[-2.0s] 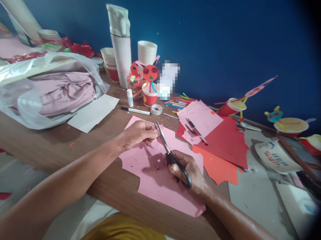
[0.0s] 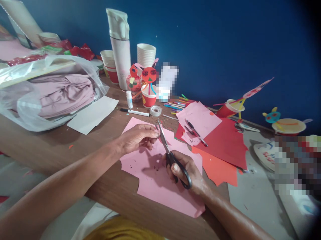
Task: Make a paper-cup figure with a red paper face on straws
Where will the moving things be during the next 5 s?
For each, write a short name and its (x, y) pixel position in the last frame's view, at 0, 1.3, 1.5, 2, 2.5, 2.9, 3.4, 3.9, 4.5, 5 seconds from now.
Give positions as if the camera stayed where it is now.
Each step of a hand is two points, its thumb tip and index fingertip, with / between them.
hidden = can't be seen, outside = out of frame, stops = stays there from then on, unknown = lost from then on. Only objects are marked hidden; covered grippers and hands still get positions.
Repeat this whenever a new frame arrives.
black-handled scissors: (169, 155) (168, 155) (168, 155) (168, 155) (169, 155) (169, 155) (172, 152) (177, 146) (185, 138) (180, 141)
small pink paper cutout: (159, 132) (159, 133) (159, 133) (159, 134) (158, 134) (158, 134) (158, 134) (161, 131) (171, 149) (170, 153)
left hand: (160, 135)/(157, 138) (159, 137)/(158, 138) (159, 136)/(157, 138) (159, 137)/(157, 139) (158, 137)/(158, 138) (158, 138)/(157, 139) (159, 136)/(155, 139) (162, 131)/(161, 135) (174, 149)/(169, 156) (171, 153)/(168, 154)
right hand: (170, 165)/(164, 163) (170, 166)/(163, 164) (169, 166)/(164, 163) (169, 166)/(163, 164) (168, 166)/(164, 163) (166, 167)/(164, 164) (170, 162)/(167, 159) (174, 156)/(171, 149) (173, 152)/(180, 136) (174, 155)/(174, 141)

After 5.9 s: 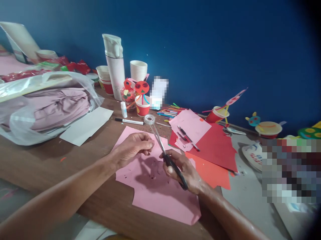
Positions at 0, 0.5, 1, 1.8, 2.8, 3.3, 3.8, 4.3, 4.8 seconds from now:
black-handled scissors: (165, 155) (164, 159) (163, 159) (163, 160) (163, 160) (169, 152) (175, 144) (174, 145) (172, 147)
small pink paper cutout: (153, 143) (153, 144) (153, 145) (154, 145) (154, 145) (154, 144) (162, 156) (164, 159) (163, 160)
left hand: (155, 145)/(152, 146) (155, 146)/(153, 148) (155, 148)/(154, 149) (156, 147)/(154, 149) (156, 148)/(154, 149) (156, 146)/(152, 150) (164, 156)/(157, 162) (162, 165)/(163, 166) (166, 160)/(161, 163)
right hand: (164, 170)/(161, 161) (164, 172)/(160, 165) (164, 171)/(161, 167) (163, 171)/(161, 169) (163, 170)/(161, 169) (167, 162)/(165, 158) (166, 159)/(171, 145) (168, 159)/(169, 147) (167, 162)/(167, 148)

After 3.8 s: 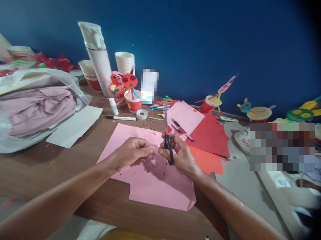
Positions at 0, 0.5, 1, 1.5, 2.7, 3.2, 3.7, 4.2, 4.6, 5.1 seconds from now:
black-handled scissors: (167, 137) (166, 137) (165, 139) (172, 135) (168, 138) (173, 133) (173, 135) (168, 138) (159, 146) (160, 148)
small pink paper cutout: (155, 149) (157, 153) (156, 154) (136, 142) hidden hidden hidden hidden hidden hidden
pink paper scrap with a hole: (154, 137) (154, 137) (154, 137) (154, 137) (153, 134) (160, 134) (161, 137) (149, 123) (146, 120) (150, 125)
left hand: (156, 149)/(150, 156) (155, 159)/(156, 159) (158, 153)/(154, 156) (136, 143)/(138, 147) (153, 139)/(151, 140) (163, 141)/(161, 138) (165, 144)/(161, 150) (152, 129)/(150, 136) (150, 128)/(150, 133) (154, 132)/(153, 137)
right hand: (158, 153)/(163, 138) (161, 152)/(162, 140) (161, 155)/(160, 142) (165, 146)/(167, 136) (163, 146)/(163, 137) (165, 144)/(168, 132) (164, 146)/(168, 133) (164, 148)/(162, 141) (161, 160)/(156, 153) (161, 160)/(157, 153)

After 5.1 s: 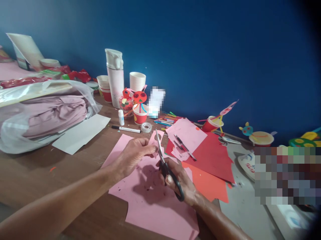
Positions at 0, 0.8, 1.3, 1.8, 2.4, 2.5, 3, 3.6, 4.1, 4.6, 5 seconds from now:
left hand: (159, 147)/(158, 152) (158, 148)/(158, 153) (158, 148)/(157, 154) (157, 149)/(157, 153) (158, 149)/(155, 154) (158, 150)/(155, 155) (157, 151)/(156, 152) (157, 150)/(155, 150) (158, 149)/(154, 153) (155, 151)/(151, 153) (155, 153)/(150, 154)

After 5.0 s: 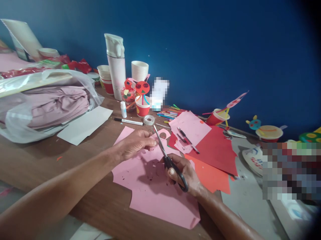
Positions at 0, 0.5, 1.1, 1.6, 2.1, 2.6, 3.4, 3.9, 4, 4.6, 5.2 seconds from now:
pink paper scrap with a hole: (161, 137) (161, 138) (161, 140) (161, 140) (164, 136) (162, 140) (160, 142) (160, 143) (160, 143) (164, 139) (159, 143)
left hand: (158, 144)/(153, 145) (157, 145)/(151, 145) (158, 147)/(151, 148) (158, 147)/(151, 146) (160, 140)/(159, 143) (157, 142)/(155, 144) (156, 143)/(153, 145) (155, 145)/(153, 146) (155, 145)/(153, 146) (161, 139)/(160, 142) (155, 141)/(153, 142)

